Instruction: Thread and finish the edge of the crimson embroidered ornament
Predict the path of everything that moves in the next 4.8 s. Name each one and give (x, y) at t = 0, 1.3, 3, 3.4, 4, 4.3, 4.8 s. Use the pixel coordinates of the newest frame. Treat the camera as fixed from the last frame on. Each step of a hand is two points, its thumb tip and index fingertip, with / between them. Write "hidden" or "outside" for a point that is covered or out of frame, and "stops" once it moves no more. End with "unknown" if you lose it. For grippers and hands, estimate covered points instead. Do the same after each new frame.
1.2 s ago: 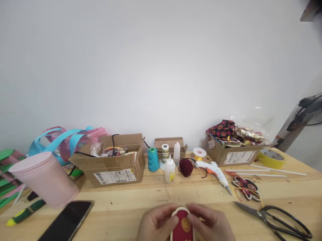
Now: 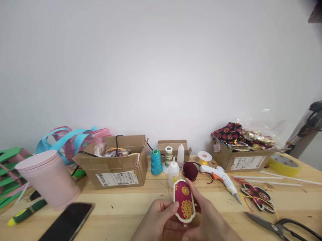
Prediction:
crimson embroidered ornament with cream frame: (184, 201) (184, 199) (185, 197) (182, 207) (178, 216) stops
right hand: (178, 218)/(179, 185) (187, 212)/(185, 177) (191, 192)/(185, 201) (185, 197)/(180, 209) (180, 206)/(180, 222) (180, 205)/(179, 220) (180, 204)/(178, 218)

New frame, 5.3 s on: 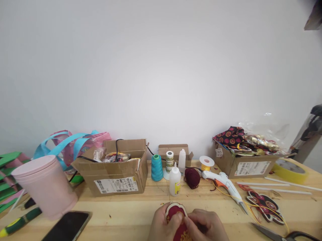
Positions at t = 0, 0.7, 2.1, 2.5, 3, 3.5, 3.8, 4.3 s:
crimson embroidered ornament with cream frame: (181, 229) (182, 228) (184, 227) (184, 227) (186, 228) (189, 230) (188, 224) (190, 218)
left hand: (183, 210)/(182, 214) (176, 204)/(176, 204) (177, 205)/(177, 203) (174, 203)/(174, 202) (184, 204)/(183, 215) (186, 210)/(187, 220) (183, 211)/(185, 211) (183, 208)/(186, 198)
right hand: (183, 216)/(181, 231) (185, 214)/(184, 228) (186, 212)/(185, 228) (186, 213)/(185, 229) (187, 210)/(183, 220) (190, 208)/(184, 213) (191, 215)/(185, 216) (195, 207)/(190, 205)

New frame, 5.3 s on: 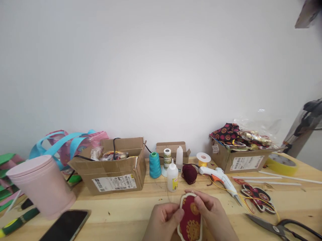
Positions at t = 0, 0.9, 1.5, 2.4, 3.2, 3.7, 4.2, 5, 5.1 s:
crimson embroidered ornament with cream frame: (190, 218) (182, 194) (185, 196) (173, 195) (184, 210) (182, 213) (184, 215) (184, 216) (179, 213)
left hand: (185, 207)/(192, 208) (180, 201)/(185, 202) (182, 204)/(186, 201) (175, 198)/(176, 192) (183, 206)/(187, 203) (183, 212)/(187, 215) (178, 209)/(187, 208) (183, 213)/(189, 220) (181, 212)/(187, 218)
right hand: (190, 196)/(185, 199) (182, 210)/(181, 212) (180, 214)/(180, 209) (184, 212)/(194, 228) (195, 230)/(194, 227) (189, 207)/(187, 209) (207, 190)/(203, 196) (211, 187)/(207, 195) (215, 184)/(211, 192)

